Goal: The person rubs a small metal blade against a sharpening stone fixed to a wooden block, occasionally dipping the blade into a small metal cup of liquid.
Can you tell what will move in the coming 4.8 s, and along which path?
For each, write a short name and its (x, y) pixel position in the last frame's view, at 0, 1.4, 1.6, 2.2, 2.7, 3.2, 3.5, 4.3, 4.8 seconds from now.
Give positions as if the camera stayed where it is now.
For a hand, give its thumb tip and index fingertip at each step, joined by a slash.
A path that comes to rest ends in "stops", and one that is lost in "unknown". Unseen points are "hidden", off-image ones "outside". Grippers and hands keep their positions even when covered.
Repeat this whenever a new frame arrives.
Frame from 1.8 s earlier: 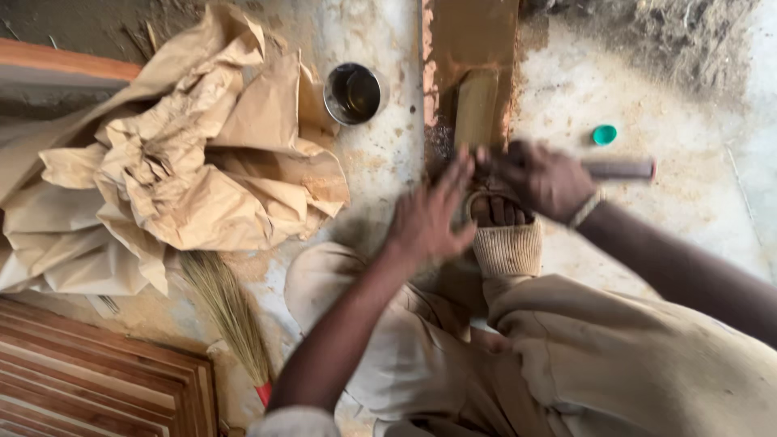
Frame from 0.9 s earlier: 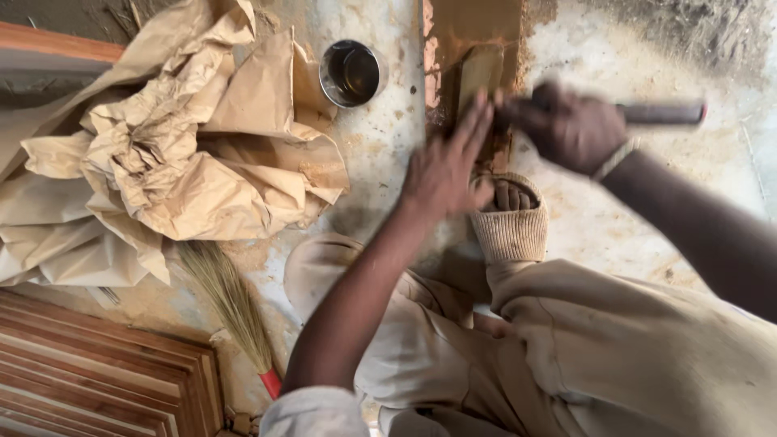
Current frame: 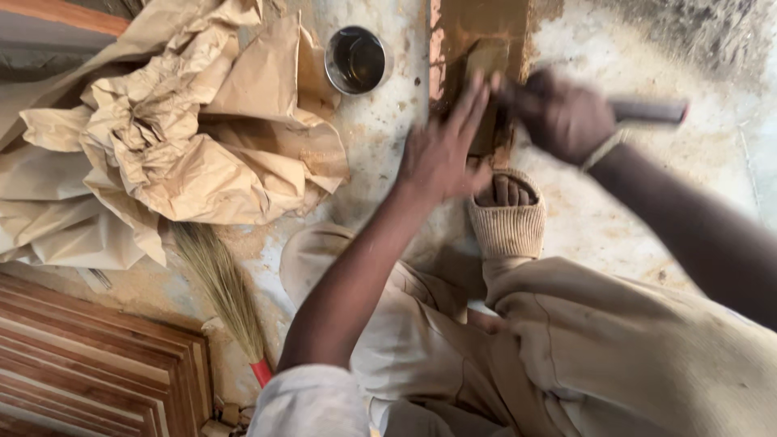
wide chisel with dark red-trimmed handle: (585, 103) (600, 54) (587, 100) (594, 30) (605, 27) (607, 20) (595, 89) (603, 106) (595, 109)
left hand: (476, 173)/(476, 90) (455, 97)/(490, 32) (461, 162)/(485, 82) (489, 121)/(476, 30) (507, 107)/(490, 15) (500, 107)/(489, 6) (500, 170)/(487, 78) (509, 165)/(493, 83) (497, 183)/(486, 96)
right hand: (517, 108)/(490, 84) (528, 70)/(500, 42) (533, 106)/(494, 85) (532, 45)/(496, 24) (543, 50)/(504, 20) (554, 36)/(502, 9) (540, 116)/(499, 89) (550, 106)/(507, 80) (545, 121)/(495, 96)

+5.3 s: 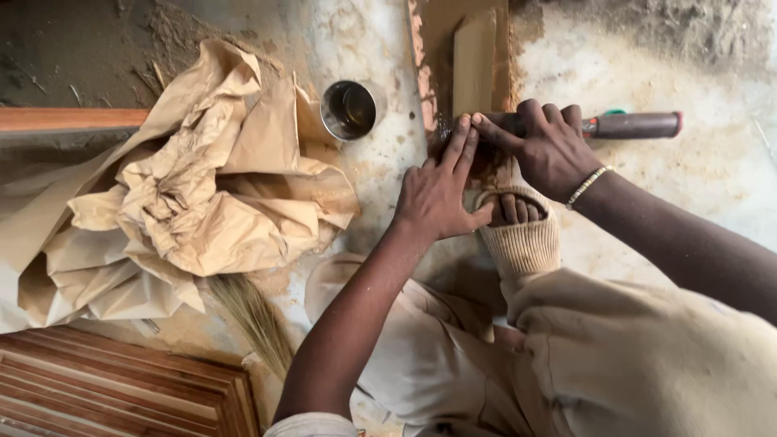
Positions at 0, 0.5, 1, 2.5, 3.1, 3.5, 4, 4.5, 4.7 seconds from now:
wide chisel with dark red-trimmed handle: (573, 126) (578, 110) (582, 95) (580, 22) (570, 91) (598, 95) (601, 111) (592, 140) (599, 28)
left hand: (481, 202)/(463, 119) (494, 200)/(467, 115) (492, 173)/(467, 92) (487, 116)/(459, 38) (497, 160)/(468, 88) (511, 158)/(477, 83) (510, 174)/(482, 82) (508, 188)/(485, 101) (496, 128)/(469, 38)
right hand: (522, 136)/(477, 115) (523, 128)/(474, 110) (522, 110)/(480, 86) (522, 45)/(468, 25) (508, 85)/(521, 80) (497, 114)/(482, 81) (500, 102)/(476, 79) (508, 124)/(484, 98) (494, 50)/(485, 11)

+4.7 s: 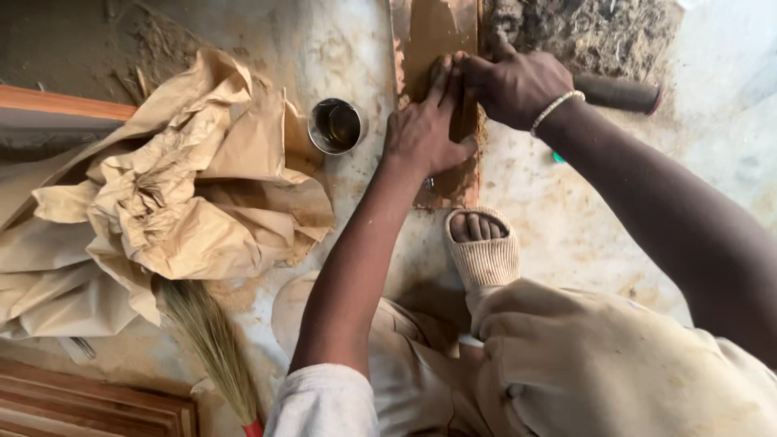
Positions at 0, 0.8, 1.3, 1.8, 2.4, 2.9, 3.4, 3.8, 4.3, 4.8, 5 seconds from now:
wide chisel with dark red-trimmed handle: (556, 84) (568, 137) (528, 229) (507, 248) (494, 250) (554, 147) (561, 84) (561, 105) (561, 75) (567, 54) (562, 148)
left hand: (471, 160)/(450, 81) (485, 186)/(466, 116) (452, 262)/(436, 214) (466, 233)/(468, 196) (467, 232)/(466, 193) (450, 171)/(426, 129) (468, 163)/(454, 90) (475, 174)/(459, 99) (453, 149)/(452, 76) (458, 126)/(456, 49) (460, 200)/(465, 116)
right hand: (472, 92)/(466, 60) (482, 129)/(472, 110) (490, 236)/(470, 214) (508, 211)/(484, 254) (504, 218)/(473, 246) (473, 150)/(463, 121) (476, 95)/(462, 85) (475, 101)/(469, 94) (474, 92)/(464, 67) (487, 62)/(481, 34) (485, 142)/(467, 123)

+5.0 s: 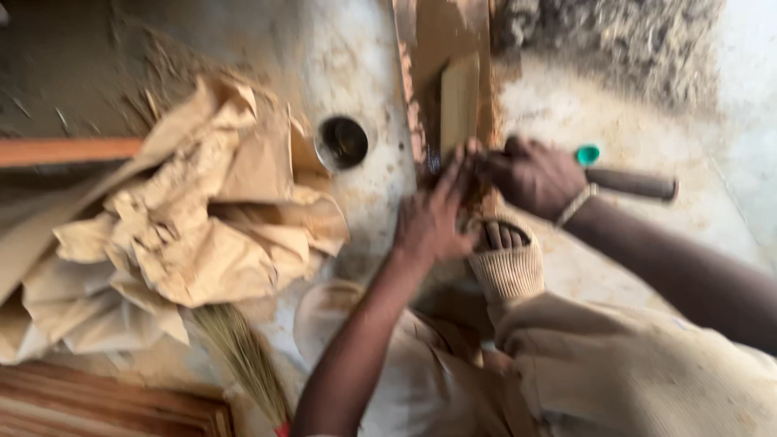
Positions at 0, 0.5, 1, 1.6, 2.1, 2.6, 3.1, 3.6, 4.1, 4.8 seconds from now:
wide chisel with dark red-trimmed handle: (573, 175) (581, 169) (570, 157) (577, 87) (572, 97) (572, 120) (569, 144) (566, 109) (560, 100) (556, 127)
left hand: (468, 231)/(466, 146) (471, 225)/(467, 145) (478, 211)/(460, 133) (476, 159)/(458, 75) (483, 162)/(460, 81) (483, 175)/(457, 102) (482, 195)/(459, 118) (473, 189)/(458, 118) (471, 167)/(453, 100) (477, 191)/(459, 111)
right hand: (490, 171)/(470, 152) (491, 169)/(472, 152) (482, 161)/(474, 152) (479, 104)/(470, 72) (478, 110)/(472, 84) (477, 128)/(468, 99) (492, 137)/(465, 120) (480, 128)/(488, 99) (489, 111)/(472, 107) (498, 132)/(464, 118)

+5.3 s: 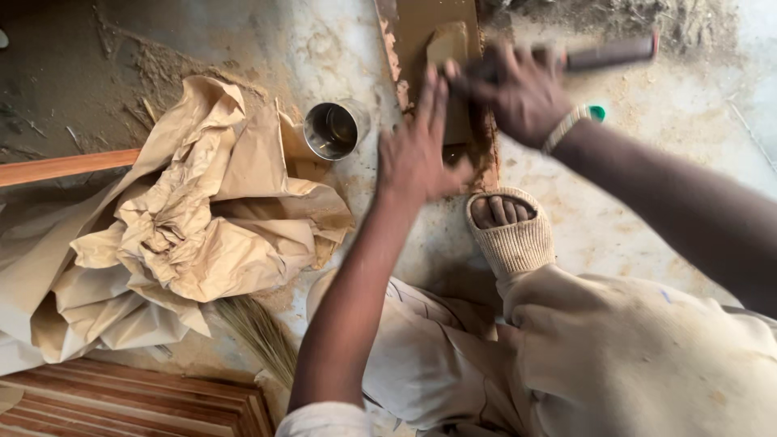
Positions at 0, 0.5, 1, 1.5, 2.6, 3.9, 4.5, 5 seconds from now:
wide chisel with dark red-trimmed handle: (551, 64) (554, 78) (575, 89) (574, 109) (549, 134) (567, 47) (586, 128) (580, 133)
left hand: (463, 164)/(433, 81) (469, 166)/(441, 80) (480, 185)/(460, 97) (483, 200)/(459, 113) (476, 210)/(442, 134) (480, 151)/(446, 61) (495, 211)/(470, 126) (494, 219)/(468, 136)
right hand: (490, 98)/(451, 75) (500, 97)/(457, 76) (522, 106)/(476, 91) (521, 122)/(478, 110) (491, 165)/(457, 136) (504, 83)/(462, 62) (526, 135)/(486, 123) (522, 144)/(482, 131)

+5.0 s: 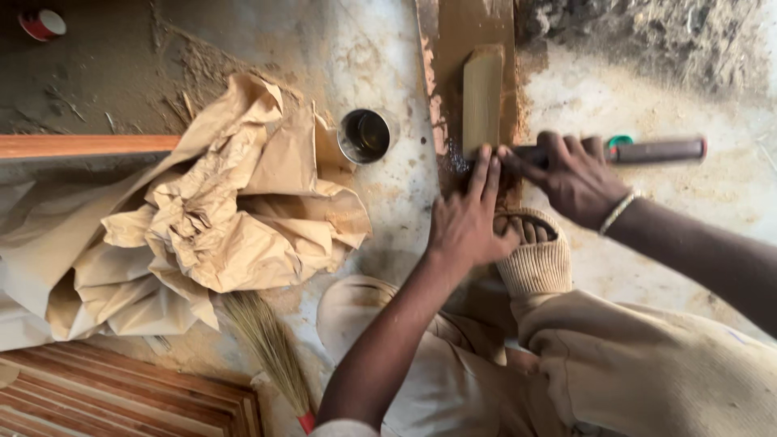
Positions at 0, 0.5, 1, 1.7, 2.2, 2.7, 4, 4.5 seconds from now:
wide chisel with dark red-trimmed handle: (597, 153) (592, 145) (572, 140) (585, 36) (595, 47) (563, 210) (514, 249) (510, 251)
left hand: (508, 232)/(488, 149) (506, 224)/(486, 142) (484, 218)/(465, 140) (492, 136)/(467, 42) (499, 139)/(471, 56) (471, 239)/(433, 188) (480, 238)/(451, 209) (478, 240)/(467, 196)
right hand: (539, 161)/(501, 146) (535, 161)/(496, 150) (522, 151)/(478, 136) (536, 55)/(479, 43) (546, 67)/(488, 46) (533, 200)/(510, 185) (518, 231)/(497, 222) (517, 239)/(499, 226)

